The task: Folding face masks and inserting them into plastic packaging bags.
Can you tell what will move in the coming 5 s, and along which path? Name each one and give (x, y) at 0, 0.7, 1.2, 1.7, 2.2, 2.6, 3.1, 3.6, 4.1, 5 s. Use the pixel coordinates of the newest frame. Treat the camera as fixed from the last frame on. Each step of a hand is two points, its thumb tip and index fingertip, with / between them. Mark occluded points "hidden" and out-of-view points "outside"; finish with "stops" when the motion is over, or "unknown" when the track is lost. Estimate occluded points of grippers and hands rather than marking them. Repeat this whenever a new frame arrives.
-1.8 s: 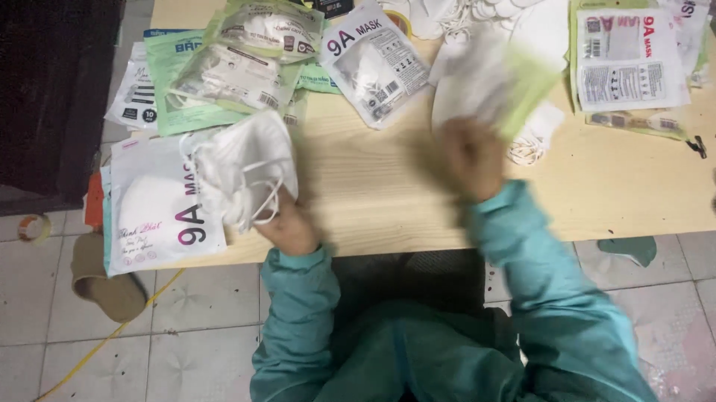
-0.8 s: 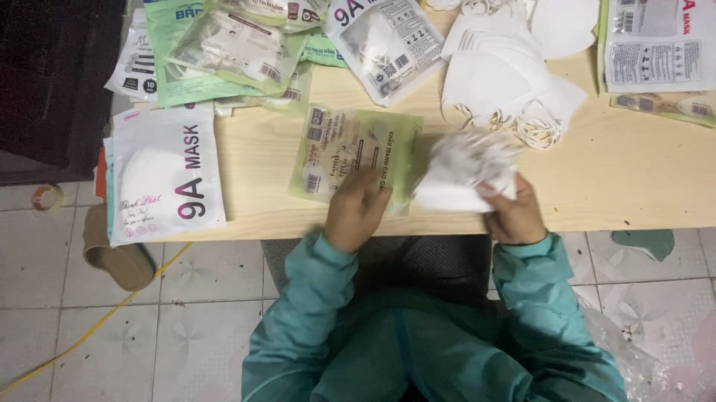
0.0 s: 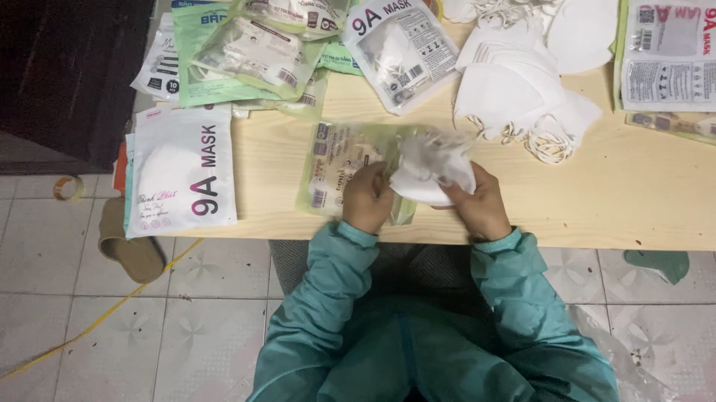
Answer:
bundle of white face masks: (433, 168) (415, 192) (367, 207) (360, 204) (248, 21) outside outside hidden hidden hidden
green translucent packaging bag: (356, 171) (347, 178) (370, 205) (369, 202) (244, 22) outside stops
stack of folded white face masks: (503, 95) (503, 95) (503, 95) (503, 95) (503, 95) (503, 95) (460, 108) (420, 144) (419, 145) (408, 143)
folded white face mask: hidden hidden hidden hidden hidden hidden hidden (504, 78) (504, 78) (443, 133)
left hand: (385, 179)/(389, 164) (393, 189)/(398, 159) (436, 237)/(454, 218) (347, 221)/(340, 196) (228, 41)/(226, 40) (356, 103)/(337, 86) (391, 109)/(391, 101) (391, 119)/(397, 112) stops
right hand: (434, 179)/(441, 163) (402, 201)/(407, 204) (423, 172)/(407, 194) (391, 166)/(381, 161) (452, 130)/(449, 126) (494, 103)/(515, 72) (486, 89)/(495, 84) (496, 88)/(507, 70) (505, 102)/(534, 65) (448, 120)/(452, 102)

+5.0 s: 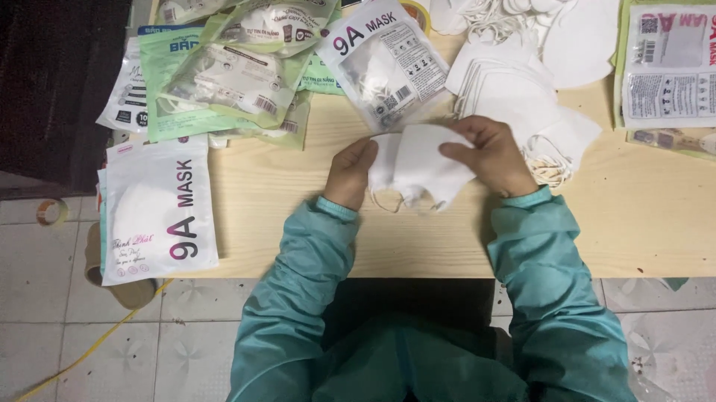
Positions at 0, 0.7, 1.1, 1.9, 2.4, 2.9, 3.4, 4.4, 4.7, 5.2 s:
stack of folded white face masks: (397, 168) (411, 171) (412, 171) (403, 171) (410, 173) (414, 170) (412, 170) (404, 169) (405, 169) (400, 164)
folded white face mask: (432, 163) (412, 170) (413, 170) hidden hidden hidden hidden hidden hidden hidden
folded white face mask: (517, 103) (517, 103) (517, 103) (419, 167) (413, 171) (415, 169) (414, 169) hidden hidden hidden
folded white face mask: hidden hidden hidden (510, 100) (510, 100) (510, 100) (504, 100) (421, 156) (414, 157) (449, 142)
right hand: (438, 147)/(441, 127) (444, 129)/(447, 116) (501, 113)/(540, 76) (433, 142)/(438, 132) (423, 145)/(427, 138) (508, 106)/(542, 79) (530, 102)/(538, 89) (443, 141)/(450, 133) (435, 144)/(446, 136) (464, 123)/(473, 117)

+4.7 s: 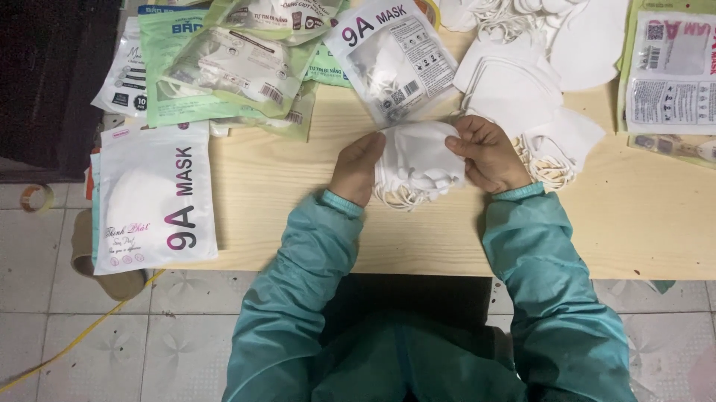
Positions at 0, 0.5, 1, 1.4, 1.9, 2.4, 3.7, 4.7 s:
folded white face mask: (425, 153) (462, 139) (418, 152) (418, 154) (420, 158) hidden hidden hidden
folded white face mask: hidden hidden (516, 96) (516, 96) (503, 98) (433, 151) (422, 159) hidden
folded white face mask: hidden hidden hidden hidden hidden (512, 93) (505, 98) (424, 156)
right hand: (445, 140)/(456, 133) (474, 121)/(483, 115) (432, 131)/(444, 129) (459, 116)/(465, 113) (525, 96)/(537, 89) (443, 136)/(452, 128) (521, 111)/(541, 93) (446, 138)/(452, 136)

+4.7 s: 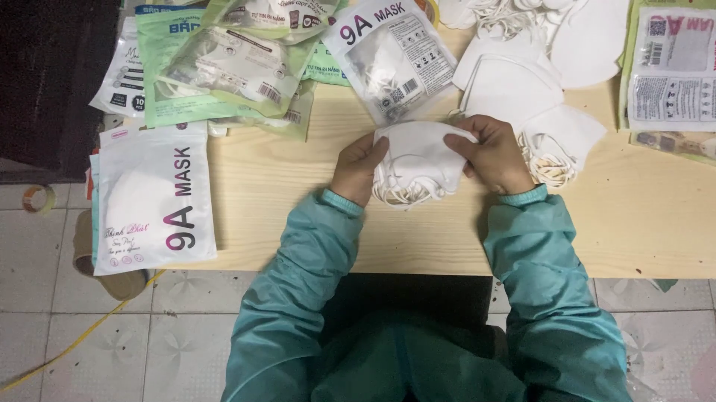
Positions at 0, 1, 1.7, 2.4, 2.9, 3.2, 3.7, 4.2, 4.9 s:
folded white face mask: (512, 92) (503, 94) (427, 152) (421, 156) hidden hidden hidden hidden hidden
folded white face mask: hidden hidden (505, 88) (505, 88) (494, 85) (435, 147) (421, 156) stops
folded white face mask: hidden hidden hidden hidden hidden (517, 88) (517, 88) (517, 88) (492, 104)
left hand: (386, 136)/(391, 126) (389, 144)/(395, 131) (388, 136)/(393, 127) (390, 139)/(392, 130) (390, 140)/(390, 127) (390, 139)/(393, 128) (396, 137)/(398, 128) (392, 150)/(383, 119) (396, 152)/(403, 140)
right hand: (445, 137)/(452, 134) (529, 103)/(542, 82) (452, 128)/(457, 125) (516, 102)/(538, 79) (535, 86)/(540, 85) (461, 129)/(464, 126) (444, 139)/(447, 135) (519, 98)/(558, 69) (525, 88)/(533, 86)

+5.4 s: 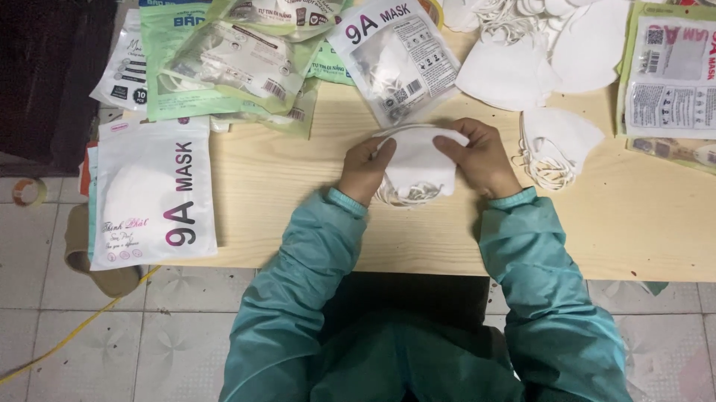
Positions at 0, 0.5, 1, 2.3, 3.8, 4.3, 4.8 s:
stack of folded white face masks: (420, 163) (403, 150) (409, 144) (413, 157) (383, 172) stops
folded white face mask: (422, 159) (404, 142) hidden hidden hidden hidden hidden
left hand: (394, 138)/(394, 135) (380, 136)/(379, 124) (353, 122)/(371, 107) (397, 151)/(399, 130) (365, 111)/(371, 123) (361, 111)/(386, 123) (360, 114)/(382, 128)
right hand: (432, 138)/(439, 132) (431, 161)/(435, 111) (410, 170)/(418, 141) (470, 127)/(472, 95) (401, 173)/(395, 156) (413, 166)/(406, 144) (404, 178)/(401, 159)

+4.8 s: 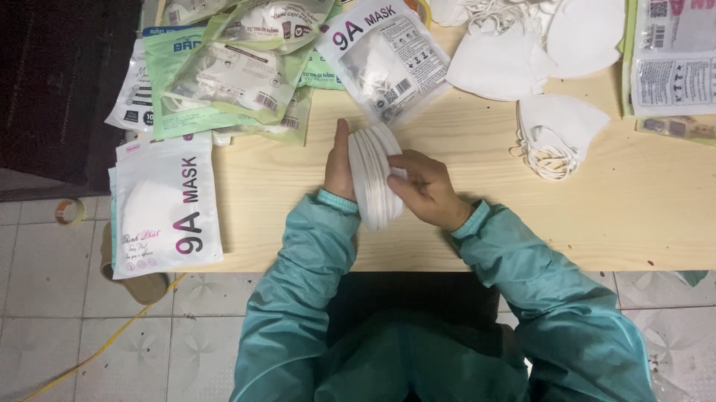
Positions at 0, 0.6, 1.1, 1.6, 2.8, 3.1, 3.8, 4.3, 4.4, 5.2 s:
stack of folded white face masks: (376, 174) (377, 175) (378, 175) (378, 175) (378, 175) (380, 175) (380, 175) (382, 175) (384, 174) (394, 166)
left hand: (347, 119)/(374, 131) (345, 123)/(370, 133) (346, 120)/(369, 131) (346, 121)/(368, 129) (345, 123)/(367, 128) (344, 122)/(363, 128) (346, 122)/(371, 130) (352, 118)/(352, 125) (354, 118)/(357, 123) (386, 160)/(376, 137)
right hand: (393, 179)/(387, 161) (391, 179)/(386, 160) (383, 191)/(383, 157) (386, 187)/(382, 157) (396, 174)/(388, 150) (383, 194)/(381, 155) (388, 189)/(383, 152) (388, 181)/(405, 124) (392, 173)/(405, 122) (427, 153)/(429, 125)

